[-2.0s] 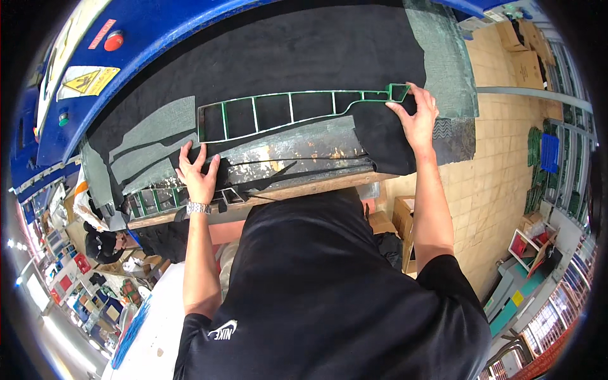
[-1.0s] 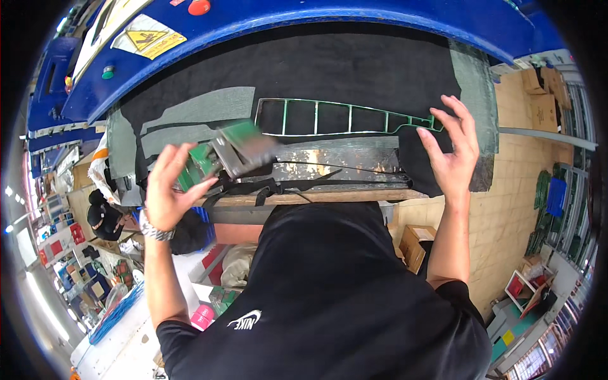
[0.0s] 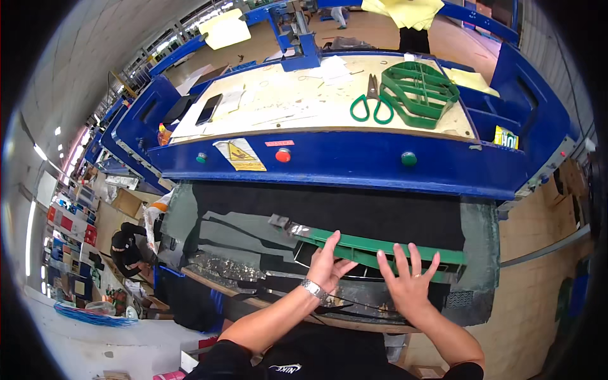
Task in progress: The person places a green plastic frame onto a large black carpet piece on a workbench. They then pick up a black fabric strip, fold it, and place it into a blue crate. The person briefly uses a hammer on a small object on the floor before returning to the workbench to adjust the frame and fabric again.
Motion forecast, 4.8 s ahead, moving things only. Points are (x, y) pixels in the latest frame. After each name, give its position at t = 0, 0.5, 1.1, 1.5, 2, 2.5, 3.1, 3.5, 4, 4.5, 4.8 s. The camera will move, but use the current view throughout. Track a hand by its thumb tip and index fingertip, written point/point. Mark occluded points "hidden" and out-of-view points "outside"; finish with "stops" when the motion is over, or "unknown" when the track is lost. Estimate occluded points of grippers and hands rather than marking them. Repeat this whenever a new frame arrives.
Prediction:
green ladder-shaped cutting die: (369, 251) (388, 235) (376, 241) (370, 243) (383, 245) (382, 244) (363, 319) stops
sliding cutting board with black fabric sheet: (337, 247) (337, 247) (337, 247) (337, 247) (337, 247) (337, 247) (337, 247) (315, 262) (325, 276) (323, 256) (319, 253)
left hand: (336, 231)/(344, 239) (323, 252)/(322, 250) (303, 235)/(303, 231) (299, 236)/(297, 235) (291, 231)/(290, 229) (291, 229)/(289, 228) (314, 290)/(310, 284) (324, 312)/(323, 298) (326, 304)/(325, 293) (330, 302)/(327, 287) (326, 312)/(323, 295)
right hand: (394, 273)/(383, 255) (422, 258)/(423, 223) (409, 259)/(405, 227) (417, 248)/(419, 224) (446, 248)/(446, 242) (445, 248)/(446, 242) (453, 261)/(455, 254) (425, 244)/(423, 245) (379, 324)/(388, 314) (387, 316)/(394, 306) (382, 322)/(390, 313)

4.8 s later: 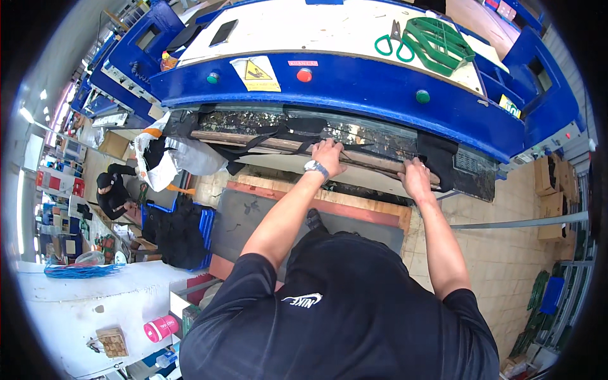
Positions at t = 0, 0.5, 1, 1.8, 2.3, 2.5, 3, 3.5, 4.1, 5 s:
green ladder-shaped cutting die: hidden (378, 158) (371, 179) (382, 221) (375, 219) stops
green ladder-shaped cutting die: (389, 146) (389, 146) (389, 146) (389, 146) (389, 146) (389, 146) (384, 149) (379, 152) (376, 133) (367, 135)
tapered black fabric strip: hidden hidden hidden (371, 174) (309, 168) (256, 186) (243, 199) (238, 179) stops
sliding cutting board with black fabric sheet: (328, 131) (311, 172) stops
left hand: (345, 169)/(341, 150) (315, 143)/(313, 140) (306, 154)/(309, 159) (344, 164)/(342, 158) (272, 153)/(273, 150) (204, 194)/(208, 192) (212, 231)/(214, 230) (286, 167)/(286, 161) (374, 152)/(365, 153) (264, 191)/(275, 179)
right hand: (401, 177)/(406, 166) (380, 179)/(382, 168) (385, 185)/(389, 182) (387, 237)/(387, 231) (366, 194)/(366, 193) (344, 174)/(346, 177) (275, 120)/(271, 111) (389, 168)/(390, 143) (397, 149)/(395, 139) (265, 176)/(251, 149)

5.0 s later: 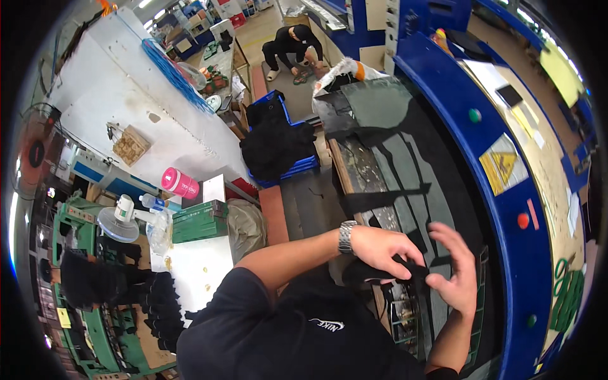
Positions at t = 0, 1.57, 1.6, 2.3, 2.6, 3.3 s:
tapered black fabric strip: (378, 199) (372, 208) (370, 210) (383, 206) (340, 184) (336, 158)
tapered black fabric strip: (380, 273) (373, 212) (371, 214) (386, 209) (348, 190) (349, 166)
left hand: (406, 277)/(419, 277) (325, 215)/(327, 215) (327, 215)/(329, 214) (337, 211)/(340, 207) (357, 198)/(375, 171) (351, 207)/(363, 205)
right hand: (424, 279)/(437, 236) (432, 202)/(440, 204) (432, 202)/(441, 204) (438, 192)/(443, 193) (386, 168)/(380, 161) (349, 106)/(346, 96)

